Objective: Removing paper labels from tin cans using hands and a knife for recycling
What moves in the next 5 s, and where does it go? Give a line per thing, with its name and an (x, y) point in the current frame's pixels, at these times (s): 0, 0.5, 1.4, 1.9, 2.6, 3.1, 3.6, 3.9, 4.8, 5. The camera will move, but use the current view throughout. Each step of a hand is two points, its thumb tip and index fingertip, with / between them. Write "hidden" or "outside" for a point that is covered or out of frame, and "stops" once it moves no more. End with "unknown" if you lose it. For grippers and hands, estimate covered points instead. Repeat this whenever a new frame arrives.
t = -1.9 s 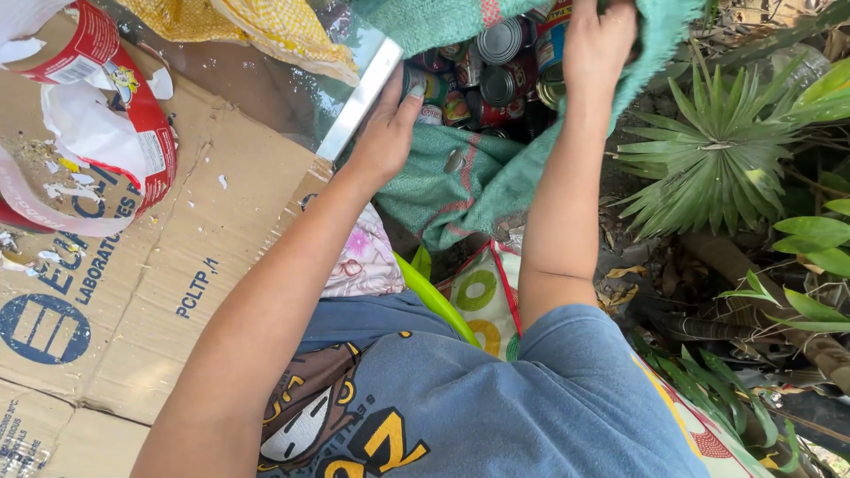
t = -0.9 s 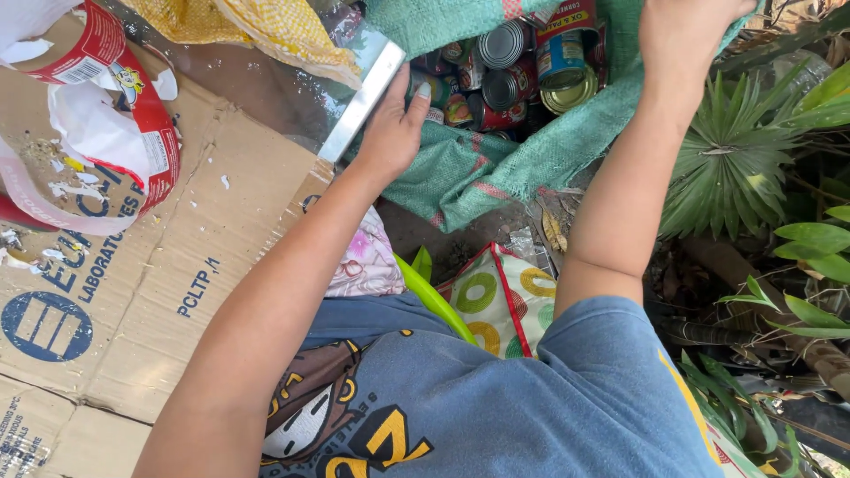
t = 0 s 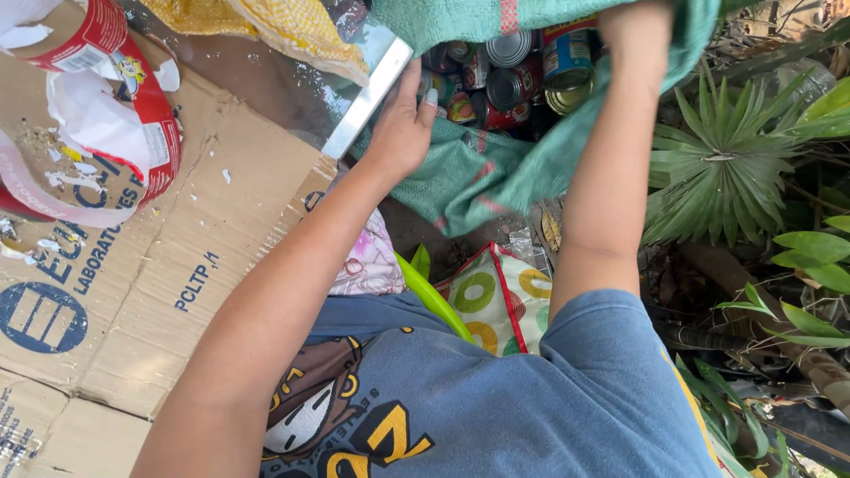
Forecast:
green woven sack: (525, 113) (518, 99) (451, 128) stops
red corned beef can with open gold lid: (568, 27) (528, 63) (465, 119) (477, 140) (489, 154) (478, 171) (268, 261) (100, 395) outside outside
small blue-labelled can: (567, 58) (548, 93) (515, 152) hidden hidden hidden hidden hidden hidden hidden
left hand: (429, 101)/(416, 53) (432, 96)/(418, 57) (459, 142)/(416, 53) (452, 128)/(454, 124) (449, 161)/(464, 112) (452, 191)/(451, 116) (350, 290)/(176, 205) (273, 380)/(24, 413) outside outside
right hand: (505, 101)/(506, 76) (503, 117)/(485, 68) (511, 156)/(473, 63) (526, 177)/(497, 81) (545, 178)/(515, 90) (551, 201)/(513, 100) (499, 186)/(454, 177) (297, 309)/(241, 241) outside outside

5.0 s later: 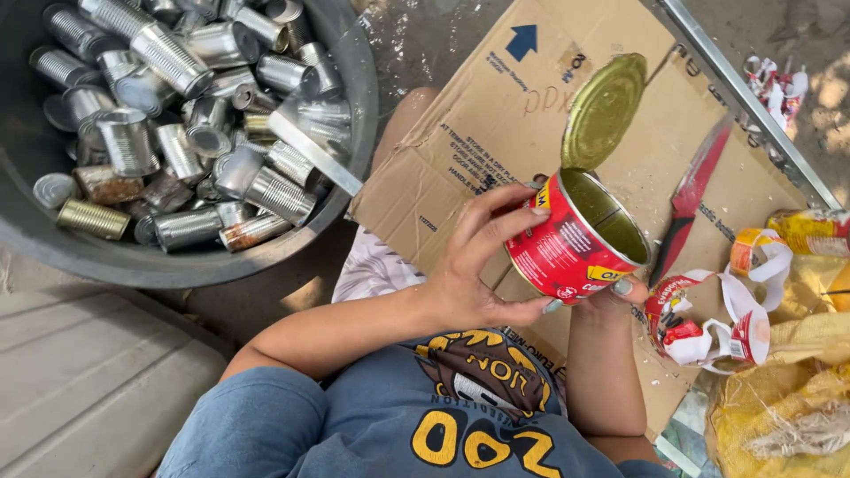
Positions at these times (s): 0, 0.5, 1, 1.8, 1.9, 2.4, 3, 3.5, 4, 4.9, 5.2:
green woven sack: (684, 438) (684, 438) (684, 438) (684, 438) (684, 438) (712, 466) (638, 457) (780, 388) stops
red corned beef can with open gold lid: (574, 236) (269, 93) (205, 93) stops
small blue-labelled can: hidden hidden hidden (648, 443) (626, 436) (611, 432) stops
red-labelled evaporated milk can: hidden hidden hidden hidden hidden hidden hidden (674, 471) (692, 158) (635, 124) (651, 123)
left hand: (548, 294)/(540, 212) (237, 125)/(185, 89) (513, 205)/(521, 152) (650, 438)/(646, 419) (651, 431)/(645, 410) (666, 432)/(656, 412) (647, 432)/(640, 417) (688, 407)/(681, 396) (682, 145)/(681, 121) (627, 124)/(620, 101) (643, 120)/(645, 79)
right hand: (588, 263)/(576, 196) (336, 148)/(317, 63) (615, 310)/(601, 261) (640, 460)/(639, 450) (631, 451)/(638, 450) outside (651, 468)/outside outside/(712, 471) (734, 208)/(705, 177) (666, 152)/(658, 138) (643, 163)/(664, 141)

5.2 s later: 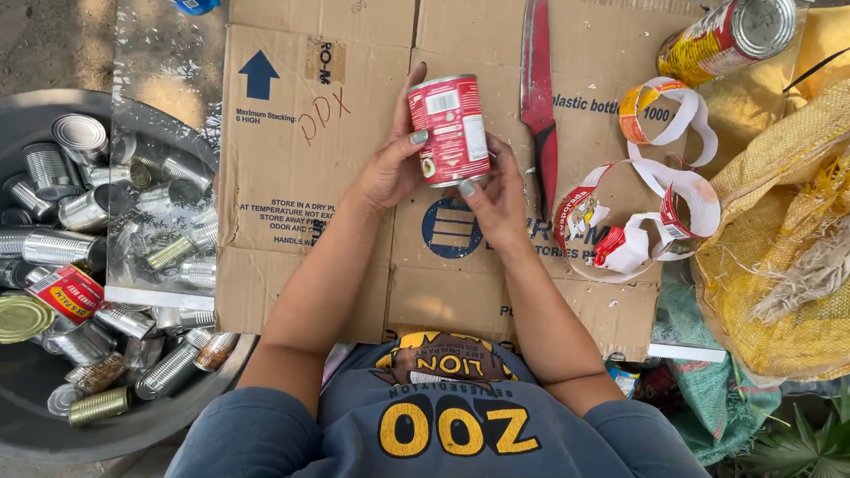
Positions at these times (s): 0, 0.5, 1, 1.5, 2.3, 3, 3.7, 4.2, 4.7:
red-labelled evaporated milk can: (449, 130) (439, 127) (442, 139) (443, 137) (475, 132) (467, 184) (462, 190) stops
left hand: (427, 143)/(420, 71) (430, 146)/(427, 81) (435, 144)/(432, 77) (437, 142)/(432, 79) (394, 129)/(419, 97) (441, 210)/(470, 157) (444, 221)/(469, 152) stops
right hand: (461, 184)/(481, 135) (480, 172)/(482, 133) (467, 183)/(481, 152) (481, 174)/(478, 154) (486, 168)/(539, 118) (495, 169)/(498, 153) (495, 172)/(506, 171) stops

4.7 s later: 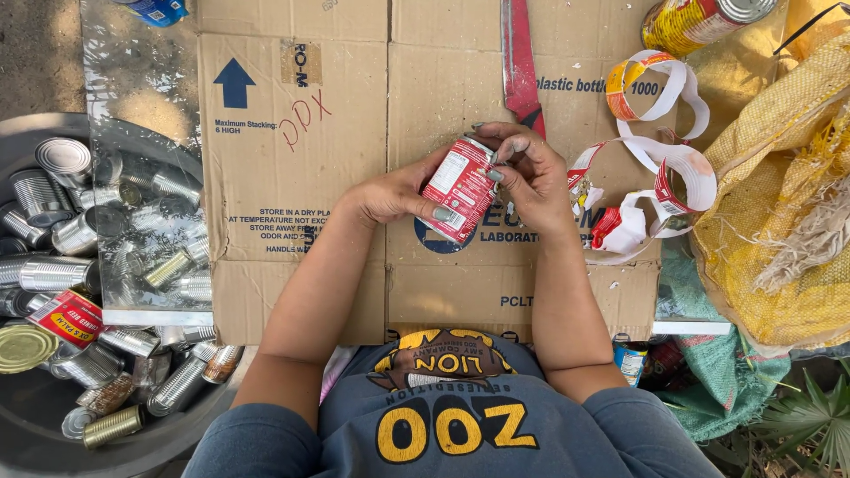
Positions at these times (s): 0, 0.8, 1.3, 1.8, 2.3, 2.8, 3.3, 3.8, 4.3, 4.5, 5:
red-labelled evaporated milk can: (460, 190) (460, 190) (455, 173) (454, 186) (450, 185) (445, 183) (445, 178) stops
red and white paper milk label: hidden hidden (507, 155) (505, 182) (497, 177) (486, 178) (488, 169) (480, 176) (492, 163) (495, 156) (505, 161)
left hand: (443, 223)/(467, 148) (445, 216)/(470, 151) (443, 205)/(446, 120) (454, 221)/(468, 138) (451, 214)/(461, 131) (444, 217)/(458, 136) (441, 209)/(453, 136) (441, 207)/(455, 124) (440, 202)/(450, 132) (441, 202)/(448, 126) (429, 188)/(446, 138)
right hand: (495, 166)/(503, 162) (500, 170)/(508, 171) (487, 182)/(509, 127) (489, 167)/(500, 165) (483, 177)/(493, 159) (477, 167)/(484, 160) (476, 165)/(482, 157) (477, 168)/(481, 154) (490, 171)/(498, 155) (487, 152)/(486, 159) (491, 148)/(488, 161)

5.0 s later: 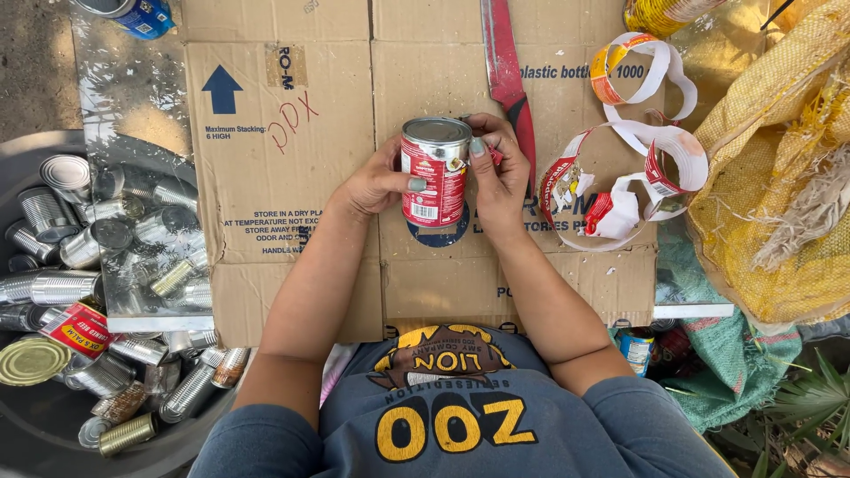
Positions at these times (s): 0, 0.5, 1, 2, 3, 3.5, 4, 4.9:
red and white paper milk label: (491, 157) (480, 154) (501, 148) (488, 164) (535, 160) (494, 162) (504, 150) (540, 149)
left hand: (420, 188)/(434, 138) (425, 184)/(432, 134) (424, 172)/(438, 132) (435, 200)/(438, 126) (439, 193)/(433, 116) (442, 192)/(438, 117) (432, 169)/(447, 124) (430, 181)/(448, 135)
right hand: (476, 144)/(475, 158) (480, 146)/(482, 169) (484, 141)/(487, 157) (465, 145)/(475, 150) (474, 149)/(475, 128) (463, 144)/(469, 125) (478, 143)/(507, 128) (503, 138)/(510, 111)

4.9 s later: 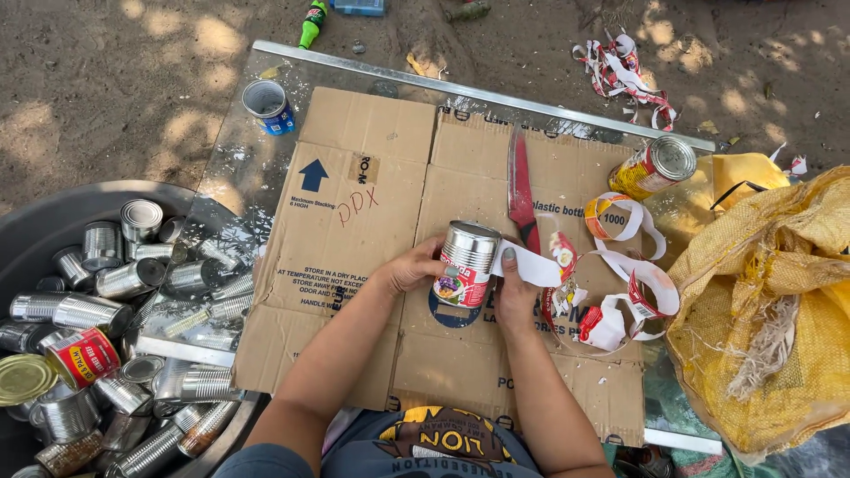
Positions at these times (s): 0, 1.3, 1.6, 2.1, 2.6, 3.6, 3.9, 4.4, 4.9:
red-labelled evaporated milk can: (465, 266) (463, 263) (460, 255) (455, 258) (454, 256) (452, 256) (457, 246) (457, 254) (455, 257)
red and white paper milk label: (534, 266) (531, 288) (510, 275) (498, 282) (489, 291) (512, 261) (517, 269) (502, 286) (499, 293)
left hand: (453, 277)/(467, 250) (462, 289)/(470, 239) (457, 282)/(459, 228) (448, 288)/(454, 224) (450, 290)/(457, 229) (448, 278)/(460, 234) (446, 269)/(457, 222) stops
right hand: (508, 254)/(513, 239) (489, 255)/(497, 244) (485, 254)/(495, 244) (491, 252)/(496, 238) (481, 256)/(490, 252) (478, 264)/(504, 248) (490, 275)/(501, 242) (482, 256)/(497, 245) (480, 257)/(497, 256)

